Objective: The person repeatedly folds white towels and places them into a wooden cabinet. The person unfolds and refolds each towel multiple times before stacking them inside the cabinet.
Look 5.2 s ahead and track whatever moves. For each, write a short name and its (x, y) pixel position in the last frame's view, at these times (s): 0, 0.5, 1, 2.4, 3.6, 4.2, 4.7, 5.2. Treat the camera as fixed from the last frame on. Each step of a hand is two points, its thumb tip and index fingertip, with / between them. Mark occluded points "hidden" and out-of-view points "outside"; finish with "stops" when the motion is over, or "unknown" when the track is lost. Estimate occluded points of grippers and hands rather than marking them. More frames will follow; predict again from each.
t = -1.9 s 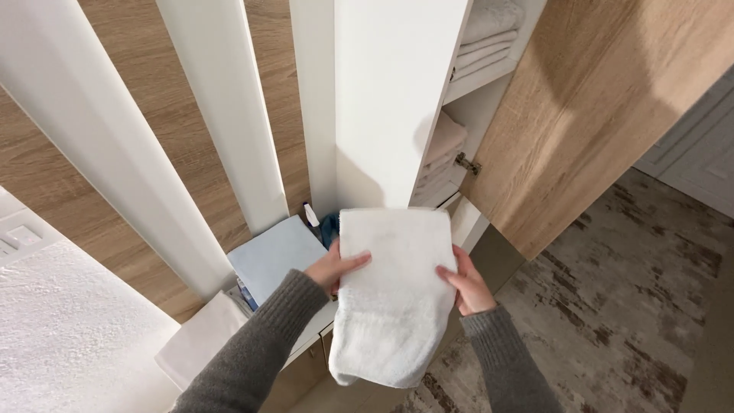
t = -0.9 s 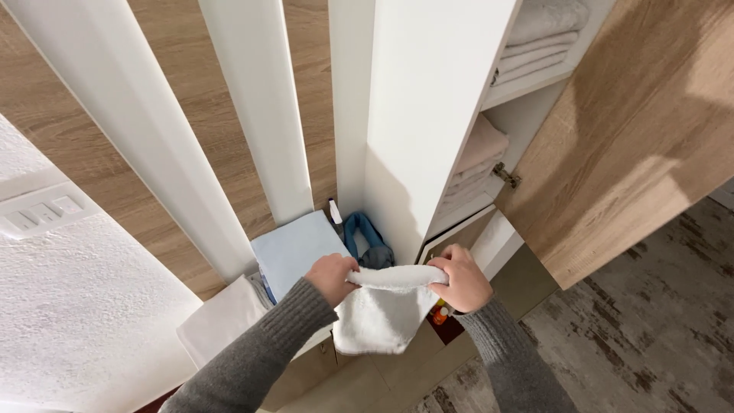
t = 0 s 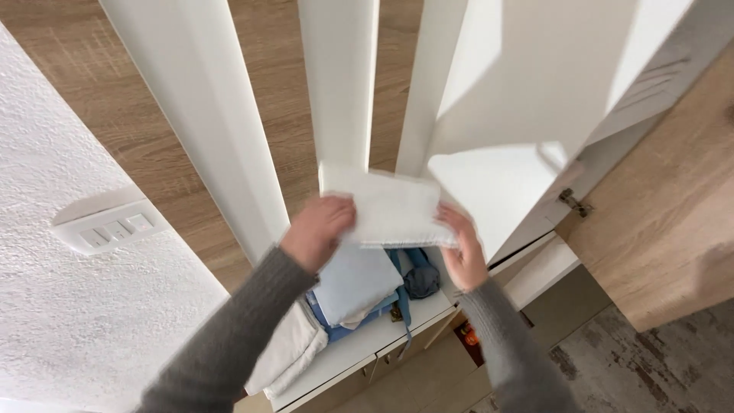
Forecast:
white terry towel: (390, 210) (363, 298) (362, 283) (365, 299) (358, 267) (360, 274) (358, 274) (418, 299)
left hand: (341, 233)/(355, 223) (330, 371)/(347, 365) (328, 289)/(332, 288) (329, 354)/(339, 324) (347, 273)/(346, 254) (339, 273)/(335, 254) (333, 293)/(332, 297) (387, 296)/(388, 286)
right hand: (442, 236)/(436, 218) (409, 340)/(404, 329) (397, 285)/(397, 284) (407, 307)/(405, 301) (339, 266)/(338, 249) (397, 269)/(409, 269) (388, 278)/(388, 288) (460, 314)/(460, 304)

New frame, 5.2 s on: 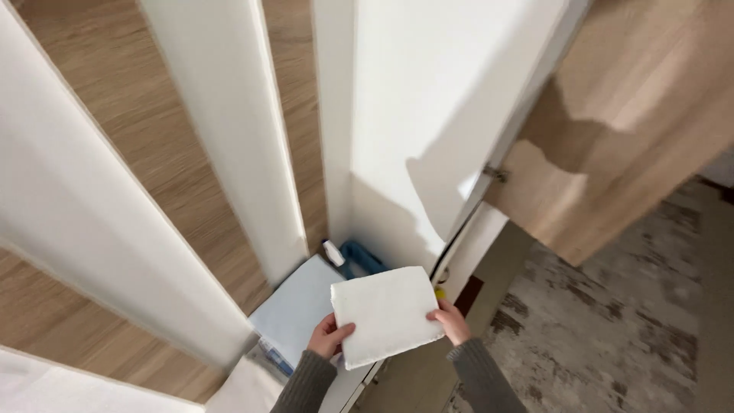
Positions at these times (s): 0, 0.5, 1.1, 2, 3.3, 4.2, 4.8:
white terry towel: (385, 314) (569, 213) outside (480, 6) hidden hidden hidden
white towel with green embroidery: (247, 388) (247, 388) (247, 388) (247, 388) (247, 388) (238, 409) (550, 390)
left hand: (354, 325)/(351, 313) (529, 221)/(507, 209) outside (493, 68)/(483, 36) outside (261, 375)/(259, 391) (548, 367)/(524, 359)
right hand: (429, 313)/(424, 302) (628, 209)/(647, 190) outside (578, 13)/outside (440, 297)/(435, 288) (418, 400)/(412, 386) (584, 387)/(582, 367)

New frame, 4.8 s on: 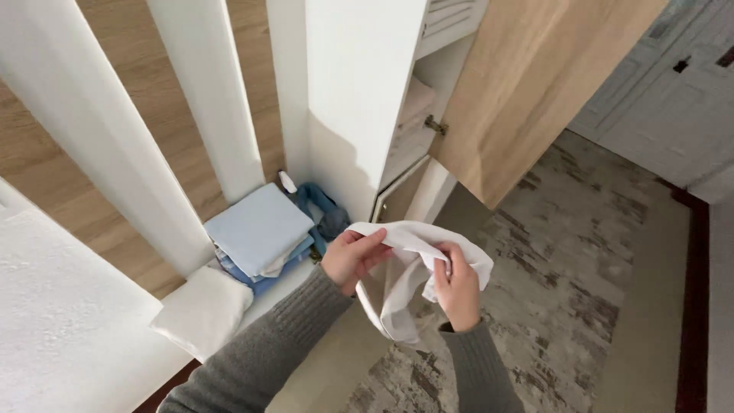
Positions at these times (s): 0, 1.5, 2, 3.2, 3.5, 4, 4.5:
white towel with green embroidery: (415, 270) (480, 310) (500, 304) (425, 349) (441, 356) (439, 357) (391, 349)
left hand: (391, 226)/(385, 229) (425, 213)/(414, 204) (392, 224)/(390, 226) (486, 301)/(492, 292) (476, 324)/(494, 287) (465, 303)/(475, 291) (430, 313)/(444, 293)
right hand: (434, 261)/(438, 249) (616, 295)/(614, 289) (663, 308)/(661, 298) (498, 285)/(495, 291) (492, 293)/(491, 300) (476, 297)/(478, 304) (452, 301)/(447, 299)

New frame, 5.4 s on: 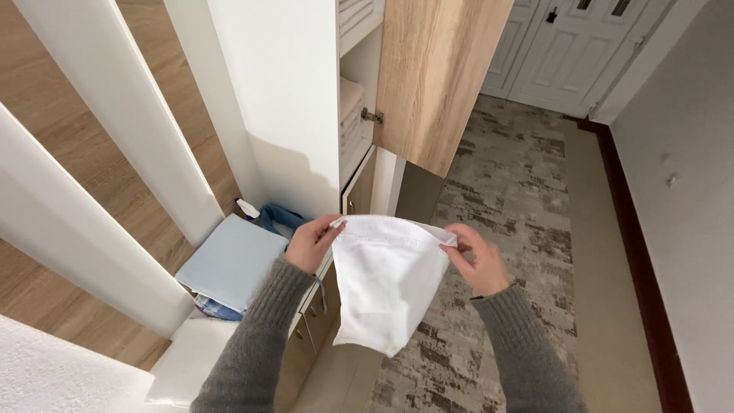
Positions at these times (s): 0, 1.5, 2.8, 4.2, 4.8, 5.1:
white towel with green embroidery: (387, 279) (416, 288) (435, 232) (361, 253) (278, 244) (244, 139)
left hand: (337, 226)/(344, 214) (373, 227)/(390, 232) (401, 200)/(389, 197) (308, 234)/(302, 219) (216, 185)/(219, 187) (169, 85)/(161, 81)
right hand: (447, 247)/(447, 228) (456, 231)/(450, 241) (466, 214)/(469, 188) (390, 212)/(395, 195) (319, 195)/(319, 163) (291, 106)/(309, 66)

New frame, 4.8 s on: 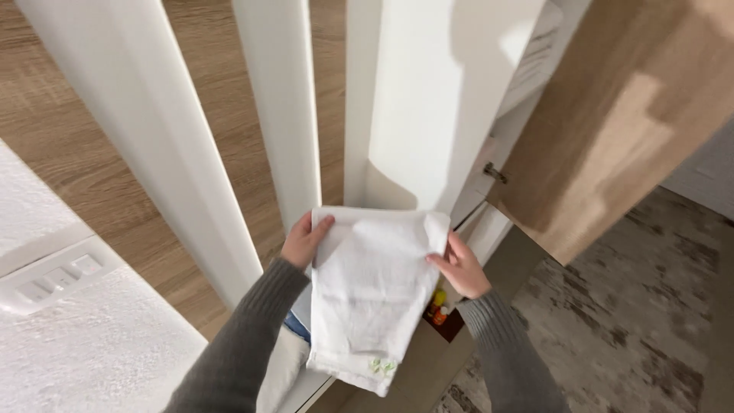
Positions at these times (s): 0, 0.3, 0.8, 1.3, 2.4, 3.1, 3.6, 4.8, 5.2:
white towel with green embroidery: (369, 293) (375, 182) (339, 285) (337, 290) (327, 295) (332, 264) (353, 302) (370, 299) (362, 305)
left hand: (332, 214)/(332, 214) (327, 118)/(321, 112) (323, 349)/(331, 344) (332, 339)/(336, 332) (306, 255)/(300, 257) (318, 243)/(328, 246) (329, 234)/(340, 239) (340, 276)/(339, 254) (320, 272)/(320, 262)
right hand: (427, 257)/(437, 222) (431, 161)/(464, 125) (402, 298)/(395, 308) (393, 327)/(387, 313) (326, 259)/(327, 249) (312, 282)/(321, 241) (379, 291)/(365, 275) (426, 271)/(425, 257) (417, 254)/(416, 243)

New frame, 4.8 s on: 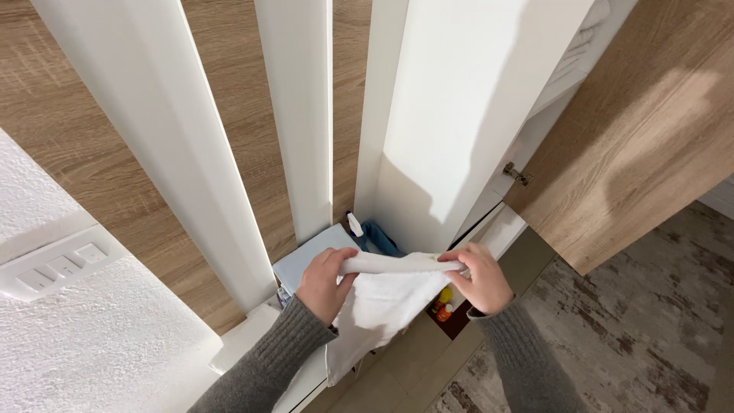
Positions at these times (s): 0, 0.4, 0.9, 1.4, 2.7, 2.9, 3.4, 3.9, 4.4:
white towel with green embroidery: (384, 298) (377, 306) (367, 232) (340, 275) (330, 312) (336, 324) (343, 325) (334, 304) (325, 304)
left hand: (354, 273)/(354, 251) (335, 269)/(334, 259) (323, 166)/(319, 150) (320, 334)/(330, 336) (312, 353)/(299, 356) (316, 367)/(299, 348) (304, 383)/(320, 358) (295, 301)/(296, 315) (302, 312)/(286, 306)
right hand: (443, 272)/(443, 258) (436, 256)/(436, 245) (428, 168)/(440, 141) (395, 302)/(387, 285) (365, 310)/(374, 311) (382, 325)/(385, 311) (401, 345)/(392, 318) (364, 275)/(366, 277) (349, 274)/(355, 259)

